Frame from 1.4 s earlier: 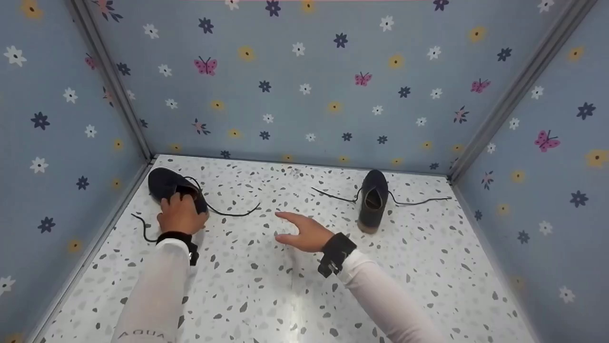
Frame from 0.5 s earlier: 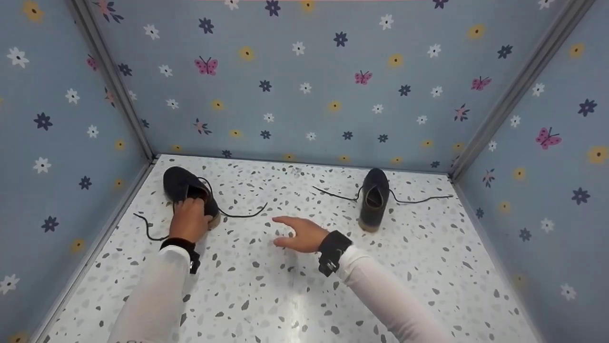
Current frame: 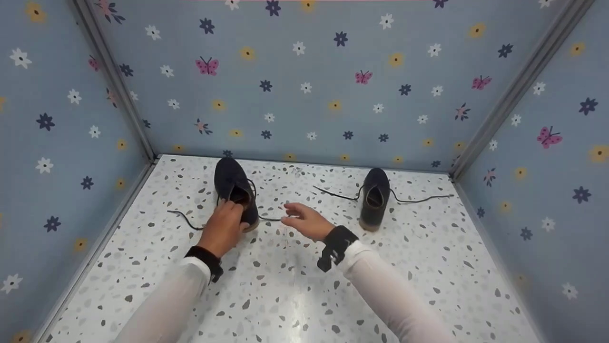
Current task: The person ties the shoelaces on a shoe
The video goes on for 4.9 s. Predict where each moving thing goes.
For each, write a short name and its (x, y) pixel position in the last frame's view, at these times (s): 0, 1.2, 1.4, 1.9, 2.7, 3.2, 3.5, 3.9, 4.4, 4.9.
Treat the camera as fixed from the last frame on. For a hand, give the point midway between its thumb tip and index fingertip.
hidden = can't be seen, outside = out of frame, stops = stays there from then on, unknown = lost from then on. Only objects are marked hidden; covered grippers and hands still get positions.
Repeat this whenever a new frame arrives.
dark navy shoe: (235, 191) (282, 207) (283, 211) (295, 219) (320, 224) (329, 232) (319, 239) stops
black shoelace: (243, 191) (285, 204) (287, 207) (299, 212) (321, 217) (327, 225) (319, 230) stops
left hand: (239, 214) (278, 238) (283, 237) (282, 228) (293, 220) (284, 224) (276, 223) (273, 224) (272, 229) (275, 235)
right hand: (276, 207) (287, 216) (292, 217) (307, 218) (338, 222) (340, 231) (329, 241) (323, 242) (346, 225) (357, 250)

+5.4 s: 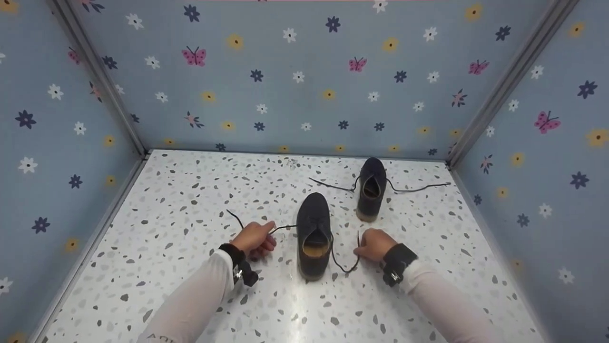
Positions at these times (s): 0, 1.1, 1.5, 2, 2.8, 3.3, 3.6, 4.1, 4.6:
black shoelace: (315, 225) (315, 225) (315, 225) (315, 224) (314, 224) (315, 224) (316, 223) (327, 219) (331, 201)
left hand: (268, 229) (268, 222) (270, 197) (276, 184) (287, 187) (295, 186) (299, 185) (317, 185) (326, 198)
right hand: (352, 248) (356, 245) (363, 223) (367, 199) (361, 189) (353, 182) (344, 180) (340, 160) (329, 140)

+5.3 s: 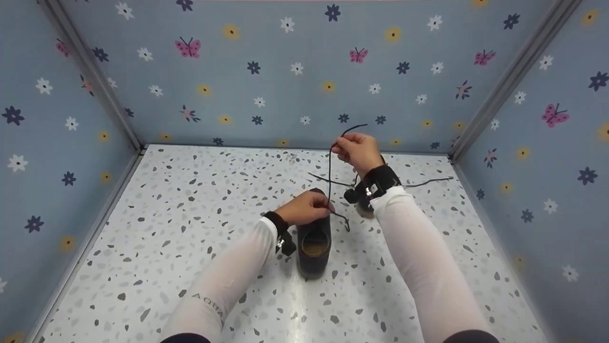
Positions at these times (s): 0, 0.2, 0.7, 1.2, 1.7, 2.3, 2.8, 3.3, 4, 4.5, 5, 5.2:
left hand: (324, 207) (325, 209) (322, 208) (319, 205) (318, 205) (319, 206) (316, 206) (315, 203) (311, 201) stops
right hand: (330, 136) (329, 139) (328, 149) (334, 164) (339, 190) (334, 219) (335, 225) (342, 216) (351, 206) (348, 208) (326, 218) (325, 220)

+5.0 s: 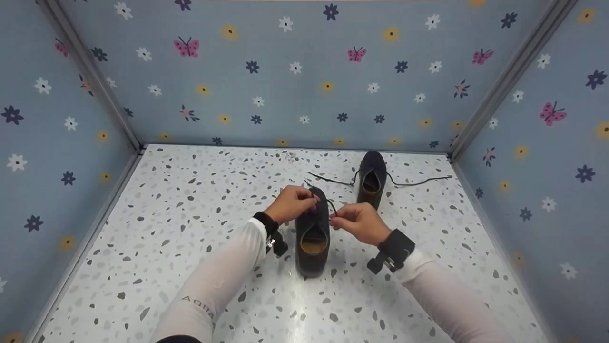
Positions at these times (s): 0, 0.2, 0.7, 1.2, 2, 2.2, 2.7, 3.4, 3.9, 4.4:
black shoelace: (324, 203) (323, 205) (318, 212) stops
left hand: (309, 199) (309, 199) (309, 200) (310, 200) (303, 204) (302, 207) stops
right hand: (325, 217) (324, 218) (318, 219) (316, 220) (311, 220) (312, 220) (327, 201) (319, 196) (313, 204) (319, 204)

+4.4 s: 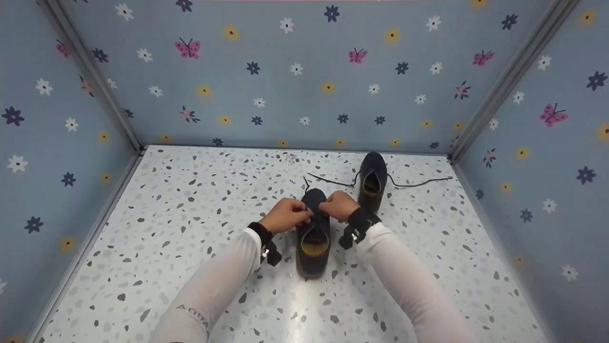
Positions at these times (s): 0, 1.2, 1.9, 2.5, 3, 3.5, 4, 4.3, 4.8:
left hand: (303, 212) (304, 212) (305, 209) (307, 203) (305, 200) (303, 192) (295, 182) stops
right hand: (320, 206) (332, 176) (338, 170) (338, 168) (338, 167) (338, 171) (333, 178) (328, 181) (336, 186)

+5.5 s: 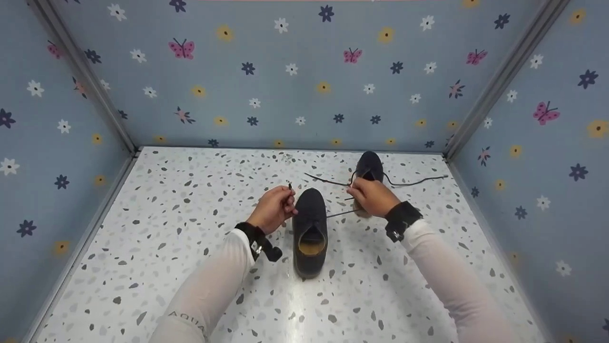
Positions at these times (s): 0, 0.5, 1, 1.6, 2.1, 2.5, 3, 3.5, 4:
left hand: (286, 188) (284, 192) (283, 197) (281, 204) stops
right hand: (344, 189) (351, 192) (355, 199) (358, 205) (358, 209) (359, 209) (364, 201) (368, 214) (357, 229)

